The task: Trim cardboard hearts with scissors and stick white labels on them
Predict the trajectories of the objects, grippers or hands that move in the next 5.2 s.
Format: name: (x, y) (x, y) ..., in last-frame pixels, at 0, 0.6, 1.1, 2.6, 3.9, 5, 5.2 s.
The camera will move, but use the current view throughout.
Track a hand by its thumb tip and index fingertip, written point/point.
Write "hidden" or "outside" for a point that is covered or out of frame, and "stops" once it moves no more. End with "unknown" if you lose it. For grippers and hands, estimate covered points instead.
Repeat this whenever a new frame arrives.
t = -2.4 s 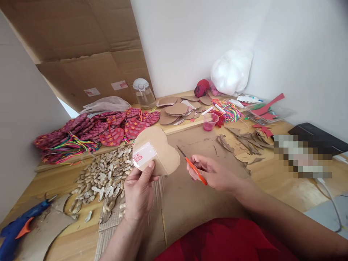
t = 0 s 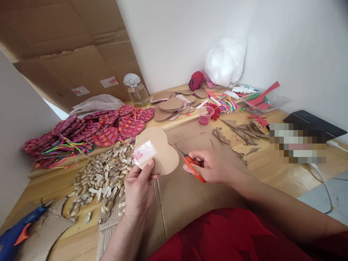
orange-handled scissors: (191, 165) (187, 165) (189, 162) hidden (194, 157) stops
cardboard heart with white label: (156, 152) (154, 152) (158, 153) (177, 167) (175, 157) (172, 161) (171, 161)
left hand: (153, 161)/(151, 157) (153, 160)/(150, 156) (153, 160)/(152, 157) (162, 162)/(162, 151) (161, 163)/(155, 148) (168, 168)/(166, 158) (169, 167)/(167, 159)
right hand: (183, 170)/(196, 171) (181, 170)/(194, 172) (192, 159)/(192, 159) (197, 152)/(183, 147) (182, 157)/(188, 165) (187, 162)/(193, 168) (187, 163)/(186, 153)

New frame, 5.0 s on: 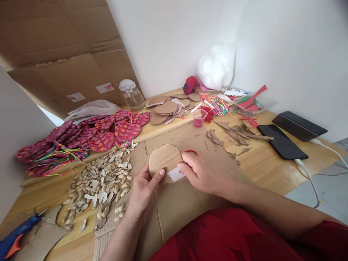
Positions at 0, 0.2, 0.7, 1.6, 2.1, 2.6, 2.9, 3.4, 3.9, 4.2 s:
cardboard heart with white label: (167, 163) (166, 163) (166, 163) (168, 164) (167, 163) (160, 160) (168, 161) (167, 134) hidden hidden
left hand: (163, 170)/(161, 161) (164, 170)/(163, 161) (167, 169)/(165, 162) (169, 171)/(166, 162) (166, 169)/(163, 162) (159, 166)/(155, 158) (158, 164)/(162, 164) (159, 162)/(162, 167) (162, 163)/(164, 169) (161, 162)/(162, 173)
right hand: (181, 164)/(187, 169) (181, 164)/(180, 155) (182, 164)/(180, 156) (182, 164)/(180, 158) (179, 170)/(177, 152) (176, 168)/(174, 149) (178, 156)/(179, 157) (175, 132)/(179, 135) (163, 136)/(170, 145) (174, 180)/(191, 185)

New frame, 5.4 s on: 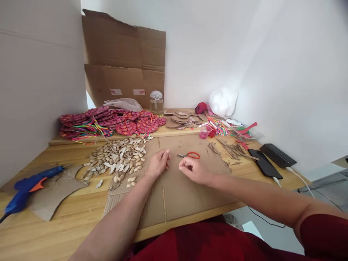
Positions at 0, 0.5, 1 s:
right hand: (180, 167)/(182, 169) (191, 160)/(194, 159) (193, 157)/(195, 157)

